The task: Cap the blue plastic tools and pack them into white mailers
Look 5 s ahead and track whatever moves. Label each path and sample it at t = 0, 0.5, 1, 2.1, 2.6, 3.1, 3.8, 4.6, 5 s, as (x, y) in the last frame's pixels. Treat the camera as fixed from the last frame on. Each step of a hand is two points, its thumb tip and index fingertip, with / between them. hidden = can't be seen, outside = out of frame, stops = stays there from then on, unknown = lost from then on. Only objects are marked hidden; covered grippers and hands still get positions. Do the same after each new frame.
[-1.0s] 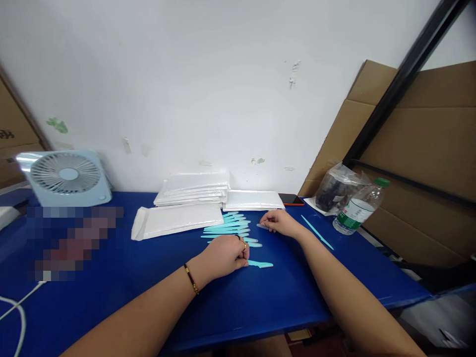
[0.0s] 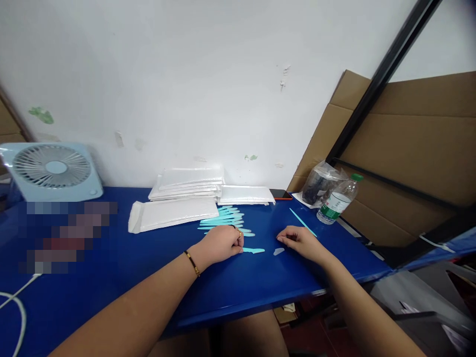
white bubble mailer: (174, 213) (174, 213) (174, 213) (174, 213) (174, 213) (174, 213) (174, 214) (196, 259) (187, 253)
bunch of blue plastic tools: (225, 218) (225, 218) (235, 227) (236, 233) (248, 207) (229, 211) (235, 211) (242, 209) (248, 223)
blue plastic tool: (249, 250) (249, 250) (231, 243) hidden hidden hidden hidden hidden hidden
small clear plastic cap: (279, 251) (268, 249) (248, 244) hidden hidden hidden hidden hidden hidden
left hand: (242, 250)/(240, 250) (242, 251)/(240, 251) (233, 229)/(229, 225) (231, 240)/(230, 235) (217, 198)/(210, 179) (252, 210)/(247, 204) (233, 244)/(222, 203) (218, 269)/(194, 227) (202, 269)/(201, 221)
right hand: (281, 239)/(279, 242) (268, 249)/(268, 251) (250, 251)/(244, 227) (241, 237)/(236, 232) (236, 209)/(238, 213) (229, 225)/(225, 217) (232, 226)/(237, 230) (250, 217)/(250, 217) (265, 227)/(264, 223)

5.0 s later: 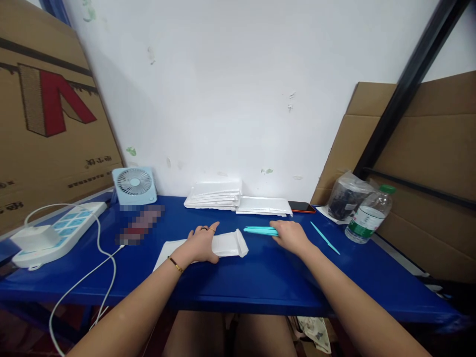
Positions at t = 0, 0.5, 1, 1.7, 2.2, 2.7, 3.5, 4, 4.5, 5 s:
white bubble mailer: (207, 248) (232, 237) (241, 216) (236, 213) (242, 211) (273, 193) (263, 198) stops
white bubble mailer: (216, 187) (216, 187) (216, 187) (216, 187) (216, 187) (216, 187) (217, 187) (208, 211) (227, 199) (226, 197)
bunch of blue plastic tools: (263, 231) (260, 226) (255, 194) hidden hidden hidden hidden hidden hidden hidden
left hand: (216, 262)/(219, 224) (236, 250)/(240, 227) (257, 220)/(250, 201) (248, 220)/(247, 205) (242, 215)/(244, 204) (218, 206)/(218, 209) (217, 205)/(220, 208) (196, 197)/(203, 197) (232, 191)/(224, 181) (240, 190)/(230, 178)
right hand: (276, 235)/(275, 232) (268, 223)/(266, 225) (249, 183)/(251, 179) (246, 183)/(245, 183) (252, 193)/(268, 198) (287, 186)/(288, 189) (233, 181)/(236, 182) (226, 223)/(219, 214) (254, 211)/(246, 209) (249, 210)/(244, 217)

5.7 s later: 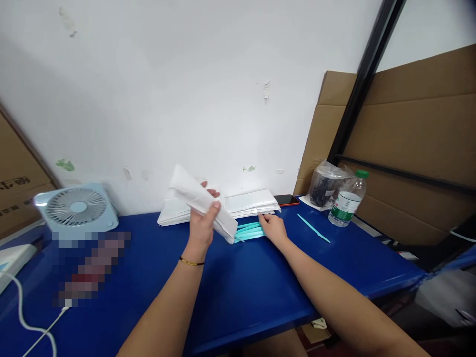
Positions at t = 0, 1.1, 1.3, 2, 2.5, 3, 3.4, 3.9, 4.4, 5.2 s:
white bubble mailer: (204, 202) (196, 210) (191, 210) (189, 218) (172, 246) (169, 245) (175, 242) stops
bunch of blue plastic tools: (249, 232) (241, 245) (241, 245) (241, 245) (246, 239) (251, 245) stops
blue plastic tool: hidden (273, 267) (273, 267) (255, 270) (254, 258) stops
left hand: (218, 203)/(206, 186) (190, 201)/(197, 194) (181, 201)/(190, 195) (198, 215)/(199, 195) (212, 242)/(213, 223) (224, 235)/(226, 227) (240, 225)/(241, 228) (236, 229)/(235, 227) (232, 229)/(232, 232) (236, 230)/(235, 235)
right hand: (260, 214)/(264, 227) (229, 229)/(230, 225) (244, 228)/(244, 230) (272, 268)/(268, 269) (253, 223)/(249, 222) (248, 237)/(244, 237) (253, 227)/(253, 228) (260, 228)/(260, 226) (260, 228)/(261, 228) (261, 232)/(262, 230)

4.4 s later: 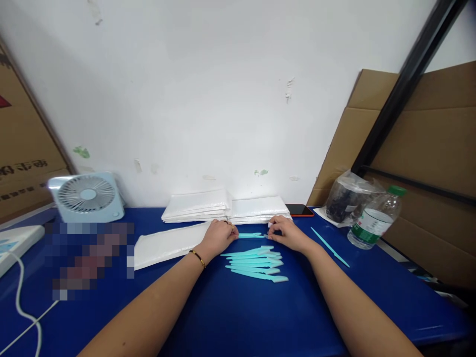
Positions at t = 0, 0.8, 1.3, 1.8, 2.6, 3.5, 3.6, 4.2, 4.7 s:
left hand: (237, 235)/(237, 238) (242, 237)/(240, 242) (237, 235)/(239, 234) (242, 242)/(239, 244) (244, 244)/(242, 248) (242, 243)/(238, 244) (241, 241)/(238, 239) (244, 248)/(239, 246) (254, 267)/(248, 263)
right hand: (268, 237)/(268, 237) (268, 243)/(270, 241) (271, 237)/(271, 235) (266, 245)/(268, 243) (269, 245)/(270, 244) (270, 243)/(273, 242) (274, 239)/(277, 238) (273, 248)/(276, 246) (272, 269)/(273, 261)

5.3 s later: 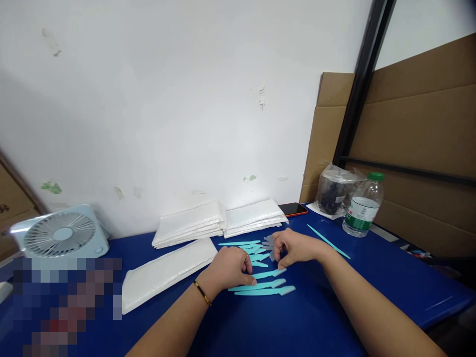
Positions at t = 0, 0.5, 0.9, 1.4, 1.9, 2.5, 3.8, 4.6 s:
bunch of blue plastic tools: (256, 261) (256, 261) (256, 261) (256, 261) (256, 261) (259, 267) (258, 269) (254, 272)
blue plastic tool: (264, 292) (264, 292) (264, 292) (264, 292) (257, 258) hidden hidden hidden
blue plastic tool: (259, 286) (259, 286) (263, 282) (255, 259) hidden hidden hidden hidden
blue plastic tool: (242, 243) (242, 243) (242, 243) (242, 243) (242, 243) (242, 243) (253, 244) (250, 241)
left hand: (257, 280)/(250, 273) (244, 257)/(240, 256) (254, 282)/(252, 283) (256, 273)/(250, 260) (248, 261)/(246, 261) (269, 277)/(262, 261) (254, 259)/(246, 243) (241, 257)/(239, 258)
right hand: (279, 269)/(279, 262) (274, 245)/(277, 242) (276, 266)/(275, 261) (273, 242)/(274, 239) (272, 257)/(273, 258) (270, 243)/(267, 243) (267, 243)/(265, 243) (275, 255)/(274, 252)

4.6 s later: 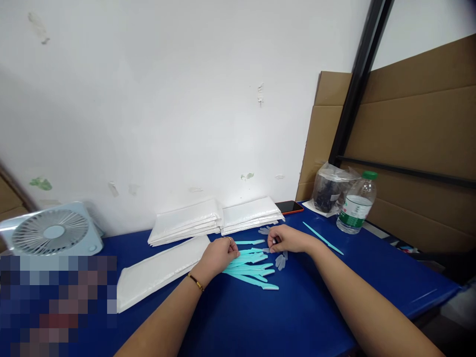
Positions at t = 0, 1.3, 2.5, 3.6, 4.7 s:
right hand: (271, 252)/(271, 249) (277, 240)/(275, 240) (283, 253)/(281, 250) (263, 251)/(262, 249) (263, 247)/(261, 247)

